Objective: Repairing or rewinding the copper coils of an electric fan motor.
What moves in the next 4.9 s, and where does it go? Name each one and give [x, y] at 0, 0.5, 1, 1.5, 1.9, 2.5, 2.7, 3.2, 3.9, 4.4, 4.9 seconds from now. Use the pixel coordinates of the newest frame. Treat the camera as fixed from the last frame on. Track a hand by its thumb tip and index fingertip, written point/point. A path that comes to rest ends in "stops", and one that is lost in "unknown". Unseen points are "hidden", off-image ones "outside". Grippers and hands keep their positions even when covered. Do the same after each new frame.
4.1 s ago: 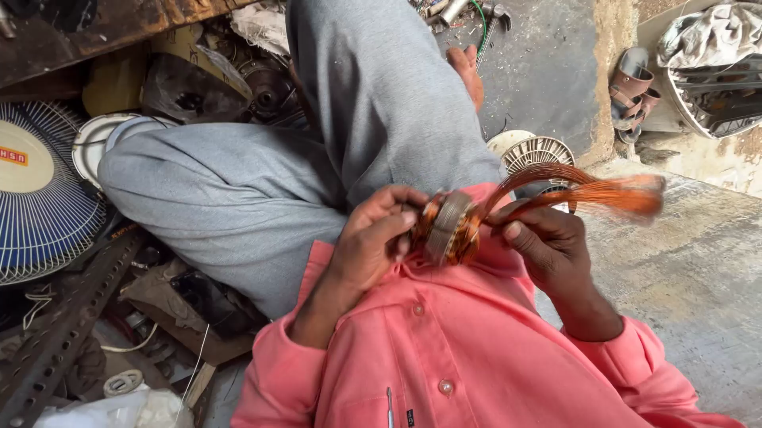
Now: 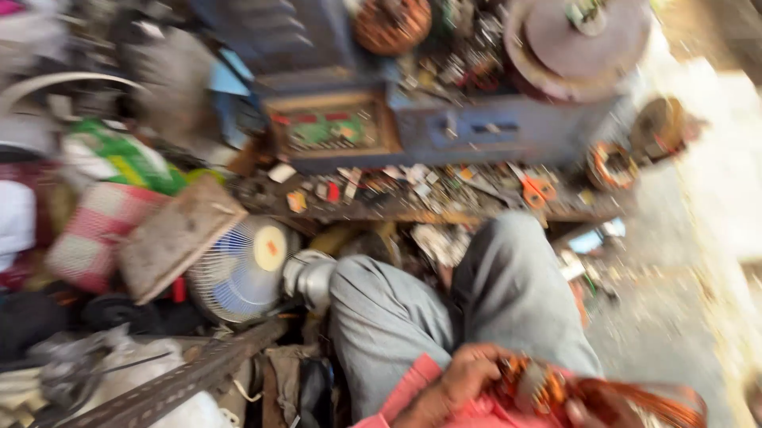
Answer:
fan motor stator with copper windings: [532, 385] hidden hidden hidden hidden hidden hidden hidden hidden hidden [553, 377]
loop of copper wire: [637, 401] [654, 414] [648, 392] [675, 379] [588, 392] [663, 406] [652, 408] [645, 410] [650, 376] [665, 411] [651, 391]
left hand: [496, 372]/[523, 360] [570, 378]/[578, 353] [572, 402]/[563, 389] [569, 403]/[567, 393] [608, 415]/[582, 367] [582, 389]/[571, 383] [577, 396]/[573, 388] [577, 398]/[572, 394] [584, 377]/[578, 369] [591, 386]/[587, 380] [564, 343]/[566, 334]
right hand: [575, 403]/[574, 392] [594, 393]/[582, 389] [582, 419]/[582, 393] [595, 390]/[584, 356] [600, 397]/[598, 388] [720, 416]/[700, 426] [714, 397]/[693, 407] [712, 392]/[731, 374] [575, 409]/[589, 387] [581, 410]/[574, 390] [565, 420]/[568, 404]

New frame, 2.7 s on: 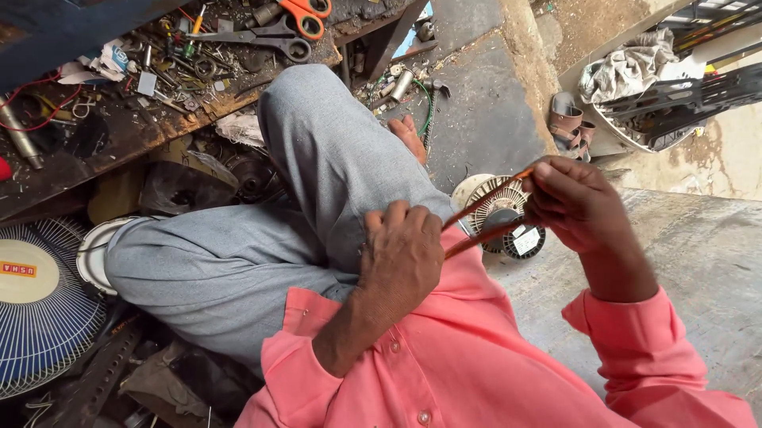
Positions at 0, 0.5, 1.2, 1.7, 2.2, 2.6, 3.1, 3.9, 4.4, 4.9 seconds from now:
fan motor stator with copper windings: hidden hidden hidden hidden [404, 259] [406, 266] [412, 262] [393, 268] [396, 273] [398, 273]
loop of copper wire: [500, 210] [495, 220] [490, 180] [510, 205] [495, 201] [499, 215] [498, 204] [494, 239] stops
left hand: [437, 243]/[431, 235] [438, 244]/[433, 240] [436, 221]/[429, 214] [445, 228]/[440, 220] [400, 215]/[401, 198] [406, 214]/[404, 206] [410, 216]/[407, 211] [309, 258]/[305, 245] [363, 271]/[372, 266] [385, 272]/[389, 265]
right hand: [544, 170]/[531, 191] [543, 175]/[555, 146] [441, 249]/[445, 220] [446, 246]/[434, 229] [434, 272]/[431, 259] [421, 290]/[417, 273] [446, 254]/[435, 232] [432, 274]/[421, 275] [439, 275]/[437, 286] [435, 273]/[427, 280]

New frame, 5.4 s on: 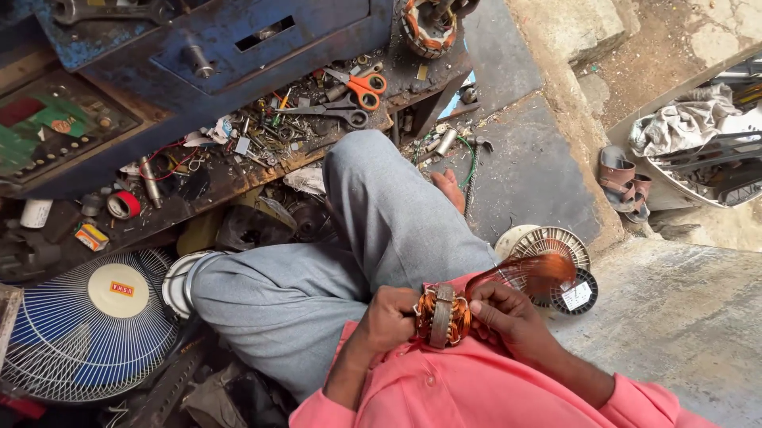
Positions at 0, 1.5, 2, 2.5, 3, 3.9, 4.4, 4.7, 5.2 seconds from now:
fan motor stator with copper windings: [442, 315] [431, 317] [430, 312] [424, 303] stops
loop of copper wire: [530, 271] [502, 309] [505, 313] [489, 294] [492, 299] [486, 298] [491, 302] [493, 293] [491, 290]
left hand: [420, 315]/[423, 316] [432, 329]/[434, 310] [413, 305]/[418, 294] [419, 308]/[419, 299] [415, 308]/[418, 297] [420, 315]/[420, 299] [419, 314]/[418, 299] [417, 314]/[418, 300] [404, 314]/[412, 306]
right hand: [474, 306]/[472, 309] [458, 337]/[455, 322] [462, 321]/[452, 304] [458, 321]/[450, 293] [464, 319]/[447, 298] [458, 321]/[453, 299] [484, 324]/[472, 308] [470, 322]/[450, 295] [463, 322]/[450, 301]

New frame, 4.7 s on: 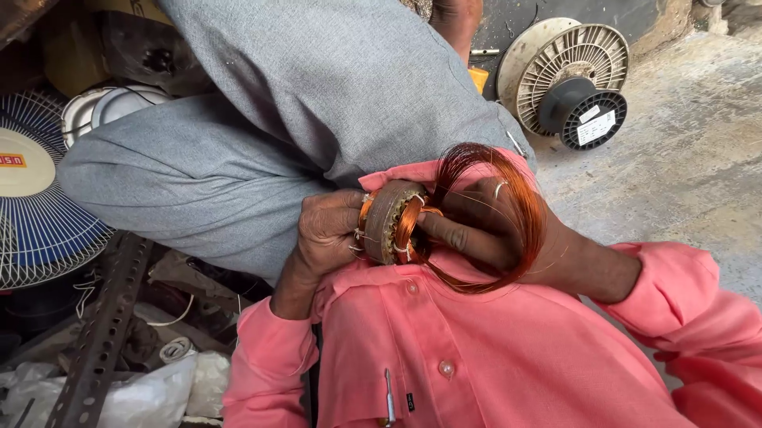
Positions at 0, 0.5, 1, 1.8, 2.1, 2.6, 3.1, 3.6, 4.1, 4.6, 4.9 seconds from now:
left hand: [381, 230]/[381, 215] [365, 228]/[374, 221] [392, 232]/[392, 210] [387, 233]/[385, 207] [387, 234]/[386, 207] [391, 237]/[388, 206] [390, 228]/[388, 207] [393, 230]/[391, 205] [388, 228]/[385, 207] [393, 221]/[390, 206] [387, 218]/[384, 208]
right hand: [449, 254]/[422, 225] [439, 257]/[422, 229] [437, 249]/[417, 222] [464, 258]/[423, 241] [469, 252]/[427, 233] [452, 255]/[420, 225] [439, 258]/[428, 231] [443, 262]/[421, 227] [437, 259]/[419, 221] [458, 258]/[431, 233] [454, 252]/[429, 220]

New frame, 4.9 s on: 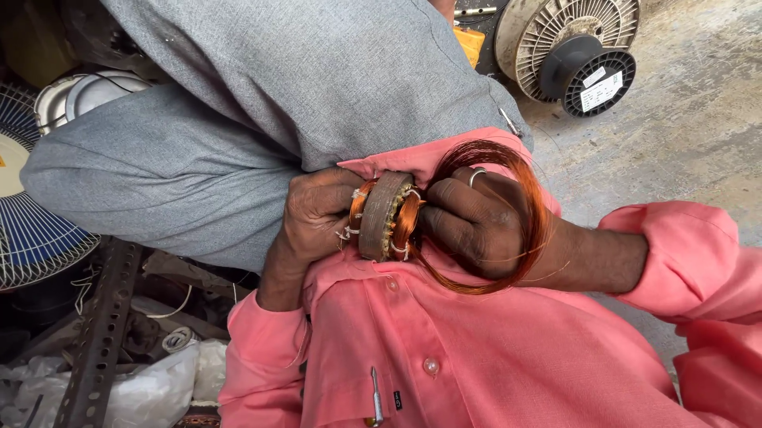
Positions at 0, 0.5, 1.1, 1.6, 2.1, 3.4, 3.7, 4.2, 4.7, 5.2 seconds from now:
fan motor stator with copper windings: [385, 216] [379, 215] [378, 213] [375, 215] [380, 214] [395, 228] [388, 226] [383, 229] [367, 216] [357, 209]
loop of copper wire: [488, 218] [478, 211] [465, 213] [460, 215] [479, 207] [487, 211] [486, 216] [477, 221] [455, 203] [435, 187]
left hand: [377, 208]/[373, 198] [381, 222]/[374, 193] [373, 207]/[366, 189] [370, 208]/[368, 189] [373, 220]/[374, 205] [380, 234]/[386, 224] [367, 229]/[371, 225] [380, 233]/[379, 219] [371, 221]/[366, 207] [362, 217]/[356, 207]
right hand: [442, 243]/[413, 211] [417, 238]/[416, 215] [458, 244]/[446, 219] [436, 255]/[403, 236] [432, 244]/[413, 221] [434, 246]/[410, 233] [435, 244]/[410, 226] [433, 249]/[405, 232] [479, 278]/[440, 255] [456, 242]/[505, 252]

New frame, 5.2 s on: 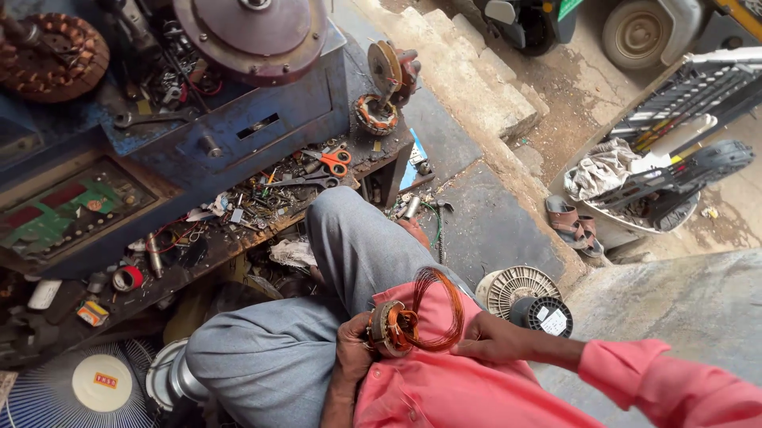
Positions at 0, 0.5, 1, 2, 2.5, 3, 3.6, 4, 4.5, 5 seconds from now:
fan motor stator with copper windings: [391, 328] [391, 330] [394, 333] [393, 343] [395, 343] [402, 333] [403, 332] [400, 331] stops
loop of copper wire: [435, 309] [435, 313] [440, 321] [449, 330] [445, 330] [450, 320] [449, 321] [442, 314] stops
left hand: [393, 335]/[390, 325] [386, 330]/[388, 321] [390, 331]/[392, 321] [392, 347]/[388, 340] [393, 346]/[391, 341] [402, 336]/[403, 327] [404, 337]/[404, 324] [399, 335]/[399, 325] stops
right hand: [455, 354]/[489, 360] [461, 341]/[491, 358] [466, 340]/[492, 358] [465, 341]/[495, 354] [463, 344]/[492, 364] [464, 339]/[488, 363] [467, 340]/[489, 362] [465, 337]/[485, 357] [463, 329]/[481, 353] [457, 265]/[458, 265]

